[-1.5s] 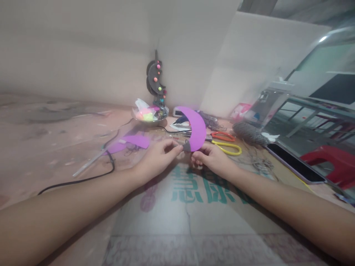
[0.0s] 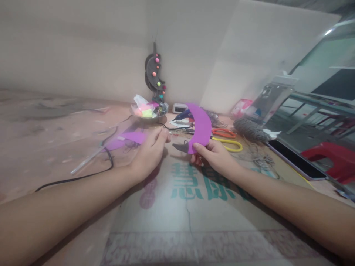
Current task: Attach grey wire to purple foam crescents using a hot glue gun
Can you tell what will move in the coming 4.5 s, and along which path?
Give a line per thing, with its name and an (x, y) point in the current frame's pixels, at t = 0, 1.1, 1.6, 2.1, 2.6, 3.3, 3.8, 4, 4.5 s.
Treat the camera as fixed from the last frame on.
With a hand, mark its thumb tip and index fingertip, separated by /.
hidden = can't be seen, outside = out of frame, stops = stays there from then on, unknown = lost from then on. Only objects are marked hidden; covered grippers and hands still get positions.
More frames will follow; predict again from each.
left hand: (165, 130)/(167, 142) (184, 146)/(180, 152) (185, 148)/(180, 154) (183, 146)/(179, 152) (184, 148)/(179, 153) (184, 148)/(180, 154) (184, 149)/(181, 155) (185, 150)/(181, 155) (184, 149)/(183, 143)
right hand: (191, 144)/(194, 158) (188, 151)/(192, 161) (191, 144)/(194, 156) (189, 151)/(192, 159) (190, 146)/(193, 158) (191, 145)/(194, 154) (191, 144)/(195, 155) (192, 144)/(196, 156) (189, 148)/(193, 155)

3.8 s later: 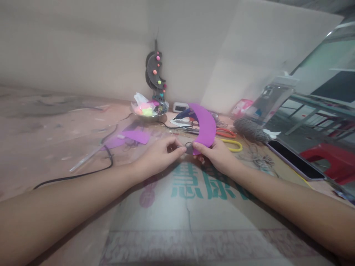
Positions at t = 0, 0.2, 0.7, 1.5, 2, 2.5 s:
purple foam crescent with grey-wrapped tip: (207, 126) (207, 126) (203, 123) (205, 122) (200, 163) (201, 172)
left hand: (185, 148)/(181, 154) (185, 149)/(181, 154) (184, 148)/(184, 142) (183, 147)/(185, 141) (178, 136)/(175, 148) (184, 142)/(177, 154)
right hand: (192, 143)/(196, 155) (192, 143)/(196, 155) (189, 148)/(194, 155) (198, 138)/(197, 145) (195, 148)/(188, 141) (192, 152)/(186, 141)

